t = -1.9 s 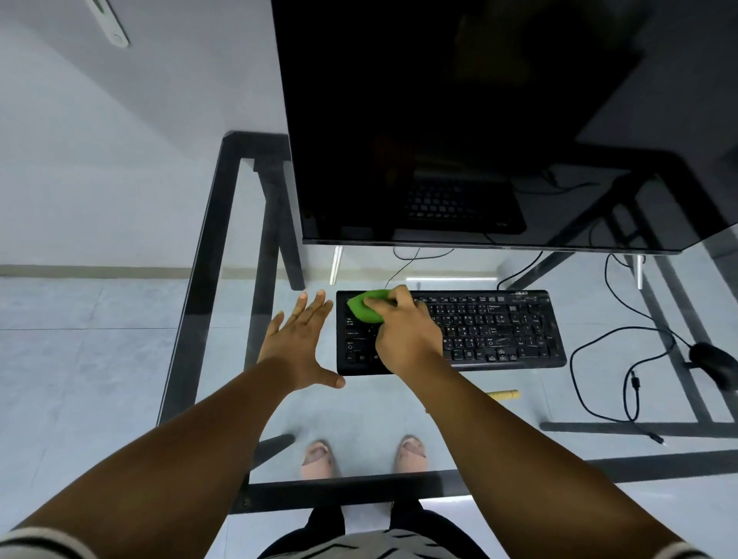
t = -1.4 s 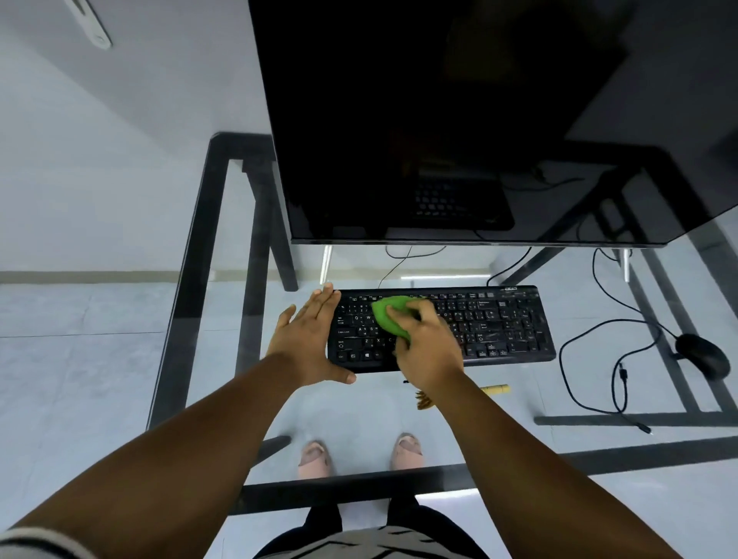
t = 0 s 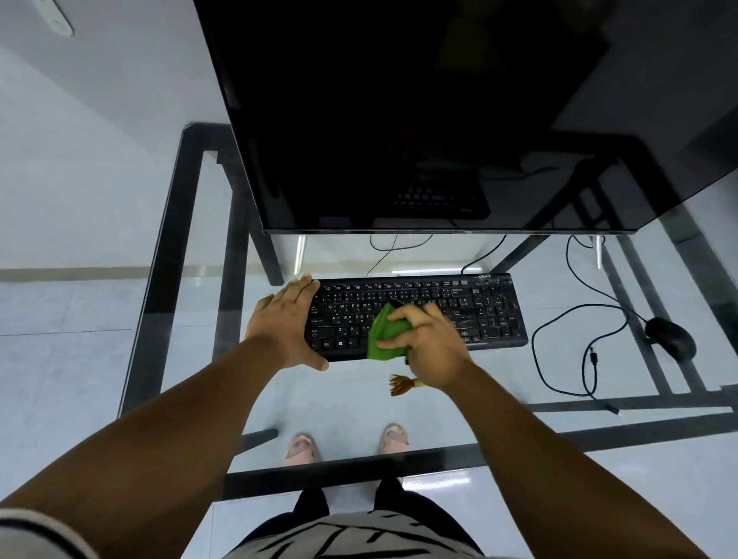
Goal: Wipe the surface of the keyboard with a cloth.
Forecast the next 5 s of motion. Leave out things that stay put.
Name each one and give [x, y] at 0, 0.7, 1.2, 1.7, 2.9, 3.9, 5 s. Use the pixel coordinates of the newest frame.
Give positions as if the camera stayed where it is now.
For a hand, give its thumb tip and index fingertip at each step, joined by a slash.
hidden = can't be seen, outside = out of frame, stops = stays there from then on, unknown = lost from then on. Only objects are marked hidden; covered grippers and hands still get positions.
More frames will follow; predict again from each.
green cleaning cloth: [386, 332] [392, 339] [387, 317] [403, 296] [387, 307] [435, 281] [502, 282]
left hand: [331, 363]/[315, 274] [329, 363]/[315, 275] [331, 362]/[315, 273] [330, 363]/[314, 274] [329, 362]/[311, 269] [384, 358]/[366, 272] [424, 353]/[415, 271]
right hand: [415, 346]/[380, 340] [420, 352]/[383, 347] [404, 339]/[384, 310] [418, 319]/[407, 286] [410, 328]/[384, 295] [458, 310]/[438, 267] [521, 306]/[503, 274]

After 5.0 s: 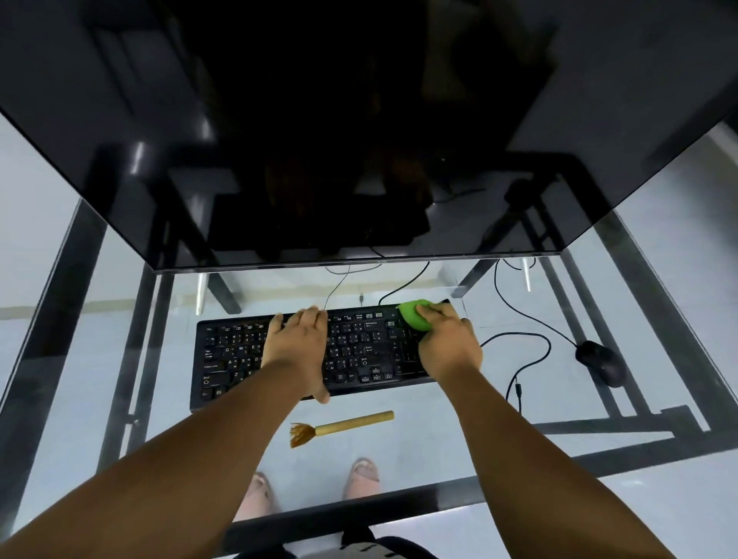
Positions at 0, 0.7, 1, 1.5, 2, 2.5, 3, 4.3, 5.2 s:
green cleaning cloth: [416, 313] [389, 324] [380, 325] [369, 337] [392, 351] [386, 355] [361, 366] [376, 359] [427, 386]
left hand: [328, 396]/[321, 306] [331, 398]/[322, 306] [332, 398]/[322, 305] [333, 396]/[322, 304] [331, 394]/[299, 304] [307, 402]/[295, 306] [281, 407]/[267, 309] [264, 410]/[251, 310] [329, 401]/[307, 306]
right hand: [435, 339]/[419, 304] [413, 345]/[385, 317] [396, 350]/[374, 318] [389, 355]/[364, 332] [419, 364]/[386, 355] [410, 367]/[377, 364] [385, 382]/[358, 389] [404, 373]/[371, 371] [438, 407]/[421, 385]

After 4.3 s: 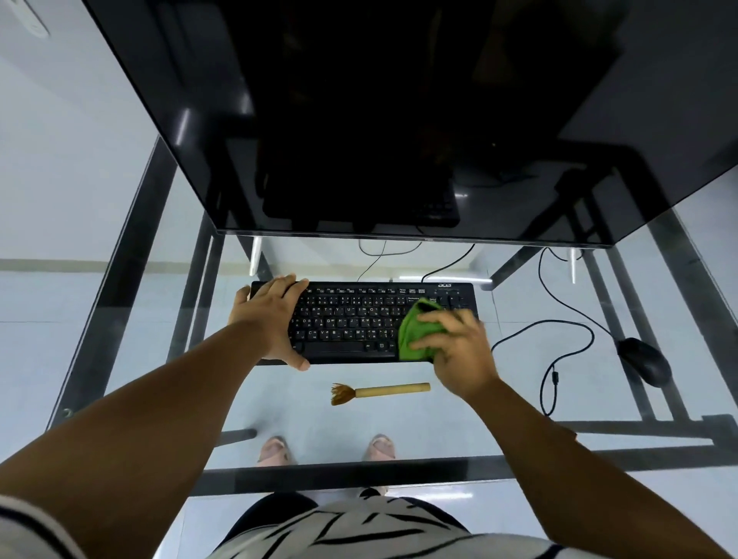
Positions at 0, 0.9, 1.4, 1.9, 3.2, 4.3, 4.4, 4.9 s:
green cleaning cloth: [417, 332] [465, 363] [463, 301] [463, 289] [445, 340] [438, 293] [457, 290] [446, 292]
left hand: [311, 367]/[303, 274] [370, 366]/[354, 275] [365, 369]/[354, 276] stops
right hand: [443, 348]/[413, 342] [474, 384]/[458, 362] [474, 321]/[472, 292] [471, 310]/[472, 282] [460, 363]/[439, 344] [457, 314]/[439, 285] [471, 312]/[457, 284] [463, 318]/[448, 285]

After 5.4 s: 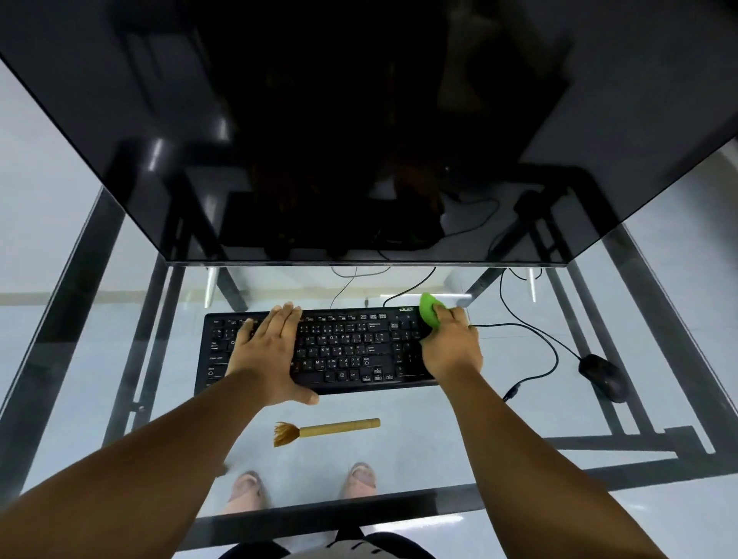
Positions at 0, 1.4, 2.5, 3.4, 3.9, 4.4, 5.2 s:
green cleaning cloth: [430, 309] [276, 341] [214, 360] [258, 364] [272, 370] [287, 371] [277, 381]
left hand: [321, 395]/[295, 301] [212, 406]/[203, 311] [199, 401]/[202, 312] [190, 387]/[195, 320] [241, 363]/[237, 344] [247, 336]/[242, 336] [266, 370]/[275, 354]
right hand: [436, 339]/[437, 304] [300, 357]/[269, 342] [237, 380]/[198, 364] [267, 370]/[271, 328] [280, 372]/[297, 374] [290, 382]/[303, 365] [291, 378]/[304, 358]

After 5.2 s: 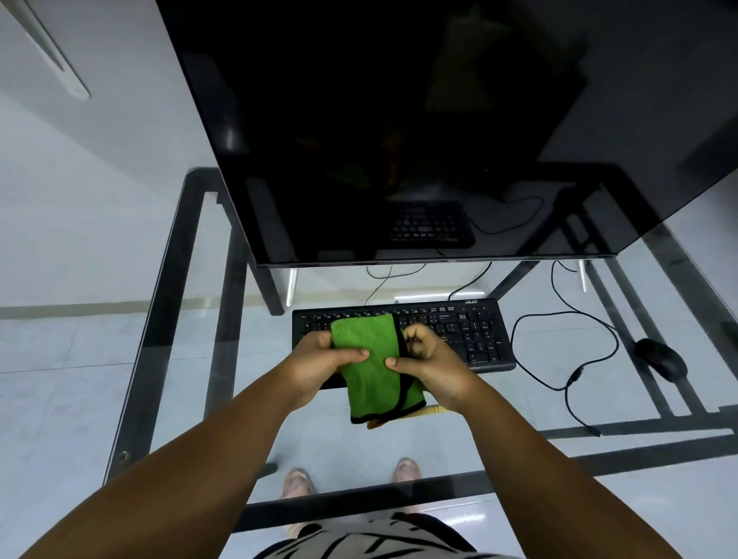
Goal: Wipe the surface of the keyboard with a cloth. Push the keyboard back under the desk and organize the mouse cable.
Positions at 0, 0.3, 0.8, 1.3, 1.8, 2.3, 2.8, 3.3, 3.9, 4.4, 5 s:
green cleaning cloth: [375, 367] [358, 394] [355, 434] [368, 434] [366, 411] stops
black keyboard: [404, 340] [404, 340] [404, 340] [404, 340] [403, 341] [401, 340] [404, 304] [399, 292] [401, 289] [409, 291] [409, 291]
small wooden brush: [422, 411] [422, 411] [420, 417] [420, 432] stops
left hand: [367, 356]/[369, 343] [354, 379]/[358, 362] [354, 438]/[354, 405] [367, 432]/[349, 404] [318, 369]/[288, 378] [302, 335]/[309, 363] [309, 296]/[312, 315] [308, 286]/[300, 289] [343, 288]/[315, 277] [494, 320]/[471, 284] [524, 325]/[501, 290]
right hand: [386, 364]/[395, 346] [398, 378]/[396, 377] [420, 424]/[425, 416] [407, 427]/[426, 421] [467, 342]/[471, 348] [492, 323]/[493, 337] [495, 290]/[494, 307] [486, 277]/[487, 287] [492, 273]/[502, 269] [596, 306]/[596, 284] [650, 360]/[654, 335]

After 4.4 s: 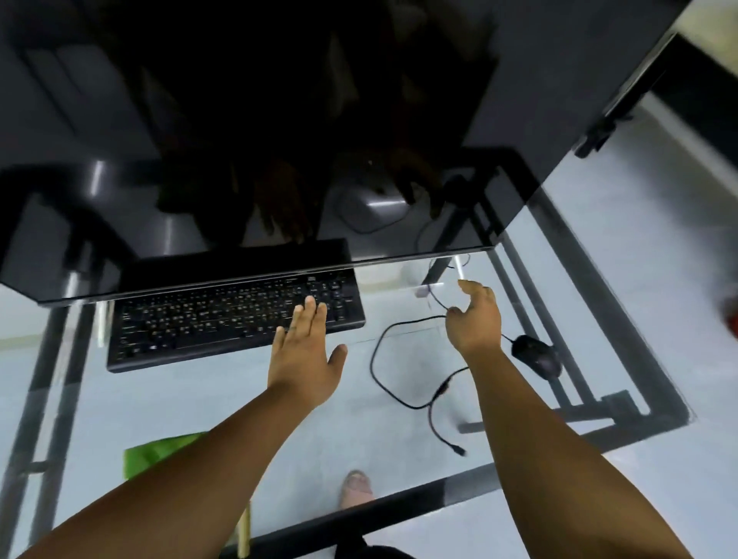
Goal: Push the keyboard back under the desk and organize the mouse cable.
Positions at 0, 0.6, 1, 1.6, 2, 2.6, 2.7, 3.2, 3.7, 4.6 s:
black wired mouse: [536, 356] [530, 349] [500, 308] [442, 280] [436, 275] stops
loose black USB cable: [421, 378] [421, 378] [421, 378] [421, 378] [421, 378] [421, 378] [427, 381] [395, 339] [386, 316] [384, 359]
left hand: [340, 339]/[317, 299] [382, 339]/[358, 300] [366, 328]/[341, 292] [353, 328]/[329, 289] [351, 329]/[330, 290] [346, 339]/[337, 311] [349, 345]/[342, 326] [360, 316]/[373, 340] [304, 308]/[315, 331] [289, 299]/[277, 282]
right hand: [458, 309]/[460, 284] [524, 359]/[531, 331] [488, 322]/[499, 308] [424, 281]/[449, 283] [419, 275]/[439, 278] [417, 320]/[430, 315] [423, 319]/[429, 322] [435, 261]/[431, 269] [388, 298]/[379, 277] [346, 336]/[337, 347]

